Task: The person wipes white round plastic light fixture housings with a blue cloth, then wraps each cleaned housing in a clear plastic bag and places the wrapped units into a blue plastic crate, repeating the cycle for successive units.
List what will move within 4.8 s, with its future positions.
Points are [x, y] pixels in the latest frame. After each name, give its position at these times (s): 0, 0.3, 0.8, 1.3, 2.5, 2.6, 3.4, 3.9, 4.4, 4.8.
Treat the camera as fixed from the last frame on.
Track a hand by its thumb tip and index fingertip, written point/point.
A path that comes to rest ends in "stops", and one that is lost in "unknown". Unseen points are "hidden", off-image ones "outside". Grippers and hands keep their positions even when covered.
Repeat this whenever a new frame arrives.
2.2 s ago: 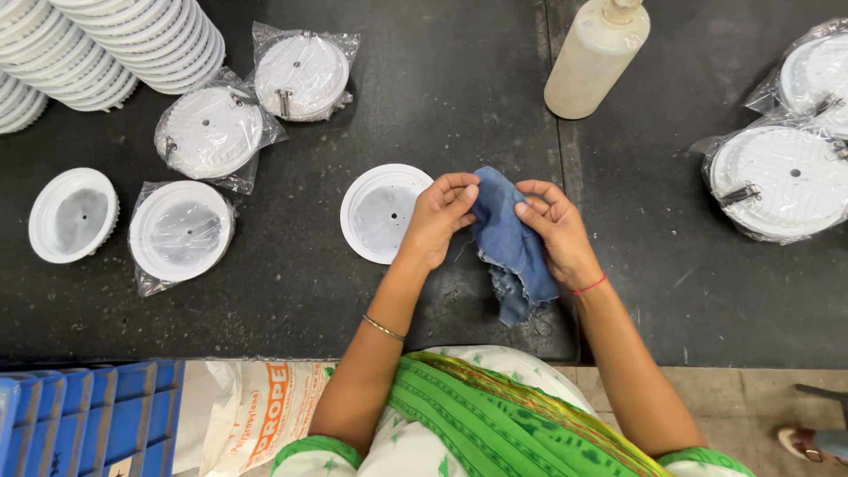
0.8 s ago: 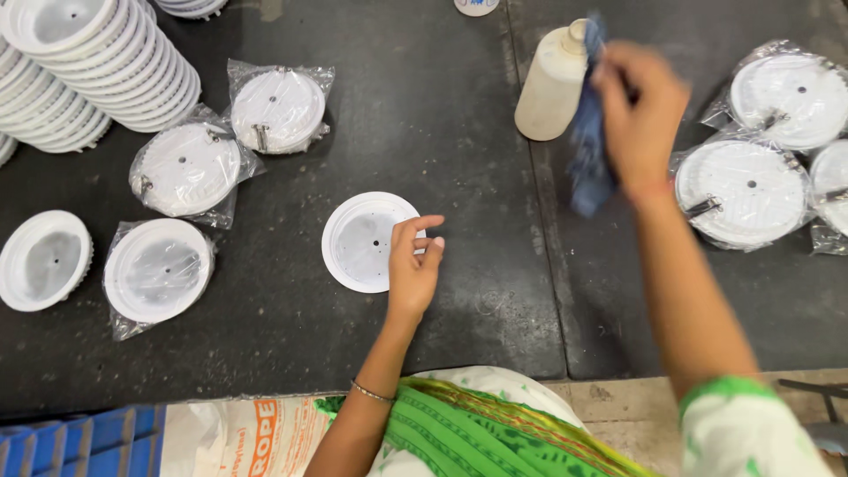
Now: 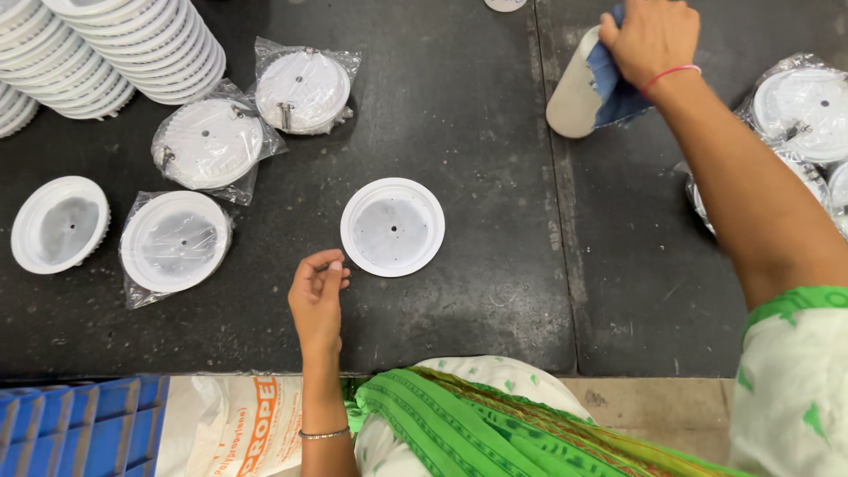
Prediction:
blue cloth: [617, 82] [641, 118] [654, 82] [577, 107] [419, 256] [424, 249] [417, 251] [406, 301] [428, 317] [417, 323]
off-white plastic bottle: [583, 80] [647, 35] [592, 66] [544, 108] [538, 122] stops
white round light housing: [392, 228] [392, 228] [392, 228] [392, 228] [398, 230] [404, 235] [405, 233] [403, 242] [412, 248] [408, 249]
left hand: [339, 264]/[339, 255] [321, 271]/[319, 262] [327, 265]/[326, 256] [345, 248]/[332, 238] [408, 264]/[391, 220] [411, 265]/[395, 221] [409, 259]/[391, 216] [377, 257]/[389, 229] [385, 249]/[386, 228] [378, 250]/[380, 230]
right hand: [606, 16]/[634, 16] [704, 46]/[648, 42] [676, 12]/[685, 23] [562, 60]/[571, 45] [401, 212]/[386, 194] [403, 213]/[390, 193] [398, 223]/[378, 205] [390, 278]/[372, 255] [379, 305]/[372, 275] [413, 333]/[402, 294]

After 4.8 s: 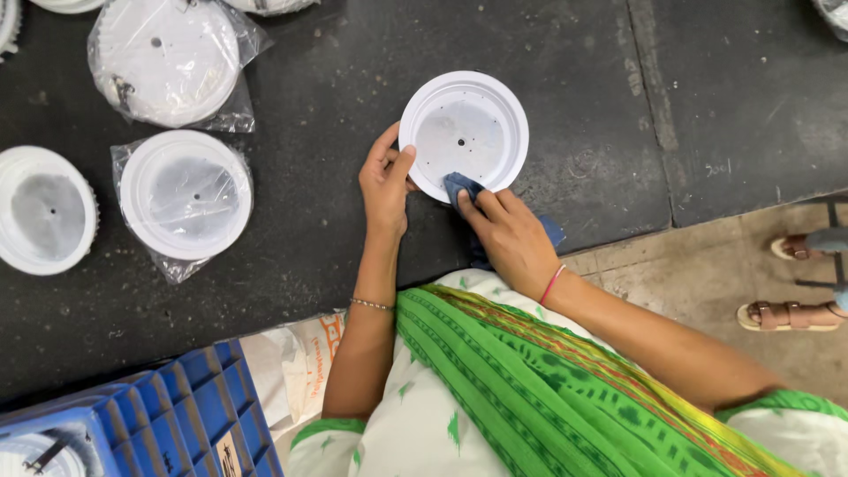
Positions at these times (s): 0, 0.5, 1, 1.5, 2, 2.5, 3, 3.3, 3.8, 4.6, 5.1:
blue cloth: [488, 219] [535, 163] [541, 182] [525, 180] [515, 123] [555, 210] [566, 154] [645, 174] [638, 175] [659, 138] [682, 135]
white round light housing: [464, 138] [463, 139] [462, 139] [464, 139] [468, 134] [469, 136] [460, 134] [460, 134] [455, 97] [460, 93] [462, 98]
left hand: [411, 149]/[404, 126] [414, 152]/[406, 129] [413, 152]/[405, 128] [415, 150]/[407, 124] [419, 142]/[416, 117] [417, 140]/[415, 117] [384, 137]/[357, 110] [416, 188]/[384, 156] [433, 145]/[425, 122] [399, 135]/[402, 119] [402, 137]/[406, 120]
right hand: [485, 230]/[464, 192] [535, 127]/[512, 106] [547, 147]/[520, 122] [532, 136]/[521, 111] [446, 117]/[423, 96] [524, 221]/[490, 194] [577, 100]/[570, 73] [663, 131]/[666, 102] [635, 131]/[632, 105] [658, 96]/[656, 66] [684, 95]/[684, 64]

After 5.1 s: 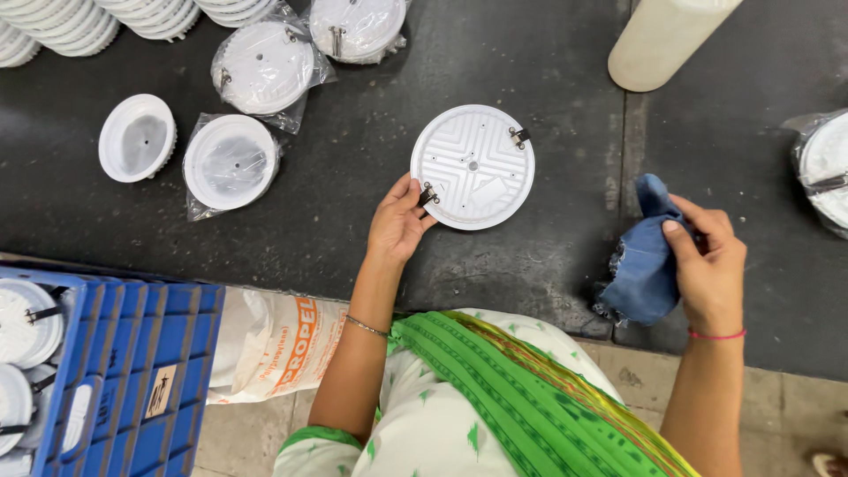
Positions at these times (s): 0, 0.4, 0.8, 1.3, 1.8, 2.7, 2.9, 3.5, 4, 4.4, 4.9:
blue cloth: [643, 258] [679, 231] stops
white round light housing: [473, 167] [429, 160] [452, 171] [444, 190] stops
clear plastic bag: hidden hidden hidden hidden hidden [256, 348] [235, 313] [350, 250] [393, 296] [248, 305] [362, 363]
white sack with orange print: [276, 344] [276, 344] [276, 344] [276, 344] [350, 359] [242, 377] [242, 377] [242, 377] [267, 337] [311, 332] [304, 345]
left hand: [415, 180]/[425, 169] [438, 198]/[442, 180] [472, 221]/[471, 197] [287, 319]/[248, 324] [385, 357]/[388, 363] [247, 378]/[224, 360] [219, 366]/[182, 331] [324, 272]/[295, 225] [287, 339]/[252, 331] [359, 361]/[358, 353] [368, 358]/[367, 346]
right hand: [666, 228]/[671, 201] [704, 208]/[744, 169] [652, 163]/[666, 166] [343, 348]/[327, 342] [377, 318]/[366, 301] [298, 332]/[288, 305] [297, 287]/[292, 279] [404, 283]/[395, 205] [385, 289]/[369, 264] [270, 296]/[231, 264] [345, 370]/[323, 345]

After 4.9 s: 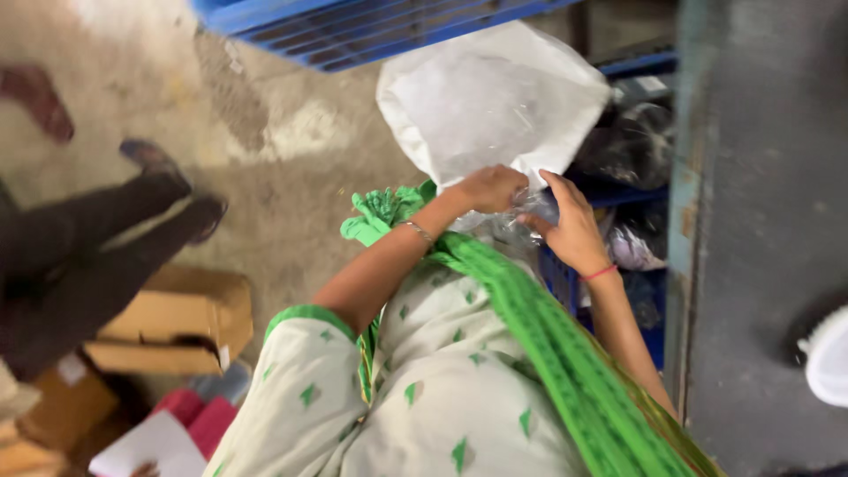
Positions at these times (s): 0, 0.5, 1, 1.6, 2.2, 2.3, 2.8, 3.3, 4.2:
white round light housing: [831, 355] [831, 355] [831, 355] [831, 355] [831, 355] [831, 355] [831, 355] outside outside
clear plastic bag: [519, 215] [717, 233] [846, 283] [787, 277] [769, 228] [769, 235] [764, 224] outside outside
white sack with orange print: [490, 109] [474, 57] stops
left hand: [512, 205]/[520, 195] [754, 119]/[749, 107] [788, 222]/[777, 217] [800, 196]/[769, 188] outside outside [770, 294]/[790, 284] outside [842, 320]/outside
right hand: [524, 217]/[540, 176] [843, 275]/[827, 270] outside [815, 336]/[795, 338] [820, 306]/[792, 308] [816, 302]/[787, 304] [785, 280]/[754, 292] [735, 326]/[782, 326] outside/[819, 466]

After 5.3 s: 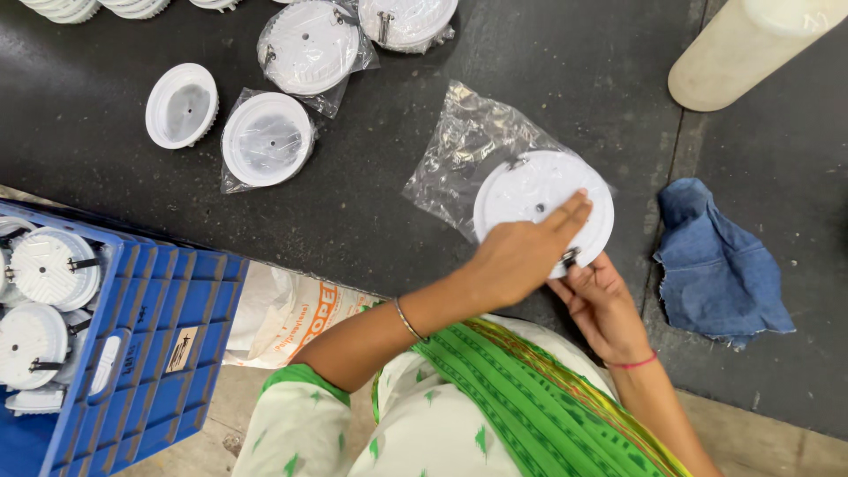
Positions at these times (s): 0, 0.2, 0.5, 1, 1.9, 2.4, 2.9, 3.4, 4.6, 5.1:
white round light housing: [543, 212] [534, 218] [514, 204] [505, 200] [528, 242] [529, 284] [530, 294] [525, 300] [534, 306] [531, 304]
clear plastic bag: [484, 162] [521, 203] [520, 209] [521, 211] [538, 199] [546, 250] [534, 264] [527, 276] [537, 293] [533, 296]
left hand: [556, 251]/[583, 201] [585, 280]/[625, 241] [579, 297]/[628, 266] [486, 295]/[510, 209] [487, 178]/[506, 185] [502, 212]/[521, 203] [510, 210]/[530, 208] [512, 233]/[518, 221] [546, 266]/[537, 252] [536, 273]/[572, 275]
right hand: [576, 270]/[567, 242] [572, 270]/[564, 250] [562, 239]/[558, 227] [583, 293]/[626, 252] [624, 241]/[620, 201] [581, 250]/[563, 237] [556, 279]/[537, 239] [545, 277]/[535, 240] [554, 274]/[545, 247] [542, 276]/[547, 251]

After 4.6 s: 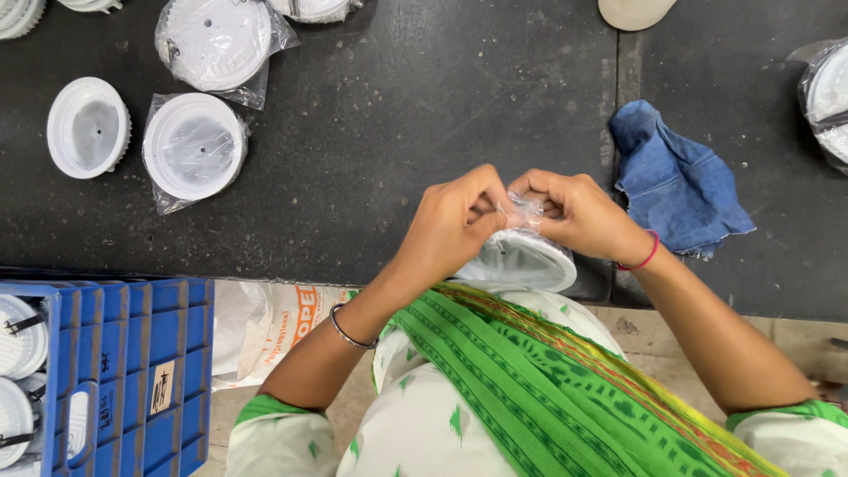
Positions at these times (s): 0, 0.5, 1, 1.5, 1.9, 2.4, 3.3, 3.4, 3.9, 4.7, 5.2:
white round light housing: [510, 260] [509, 259] [519, 252] [505, 244] [499, 241] [399, 177] [194, 142] [193, 142] [166, 145] [166, 166] [166, 166]
white round light housing: [89, 127] [89, 127] [89, 127] [89, 127] [89, 127] [89, 127] [89, 127] [89, 127] [89, 127] [82, 125] [128, 96]
clear plastic bag: [511, 246] [512, 252] [519, 243] [502, 238] [492, 242] [362, 188] [154, 145] [152, 144] [111, 142] [114, 172] [114, 172]
left hand: [515, 218]/[503, 206] [506, 227]/[541, 221] [490, 246]/[508, 225] [502, 221]/[495, 206] [497, 189]/[498, 183] [367, 155]/[408, 140] [220, 131]/[200, 126] [227, 132]/[207, 126] [226, 148]/[201, 135] [138, 158]/[130, 141] [133, 150]/[147, 141]
right hand: [524, 225]/[511, 199] [514, 230]/[513, 204] [523, 219]/[515, 205] [529, 210]/[518, 202] [520, 195]/[521, 175] [487, 188]/[484, 192] [280, 144]/[288, 104] [278, 146]/[285, 107] [279, 157]/[290, 117] [339, 189]/[335, 171] [364, 217]/[359, 203]

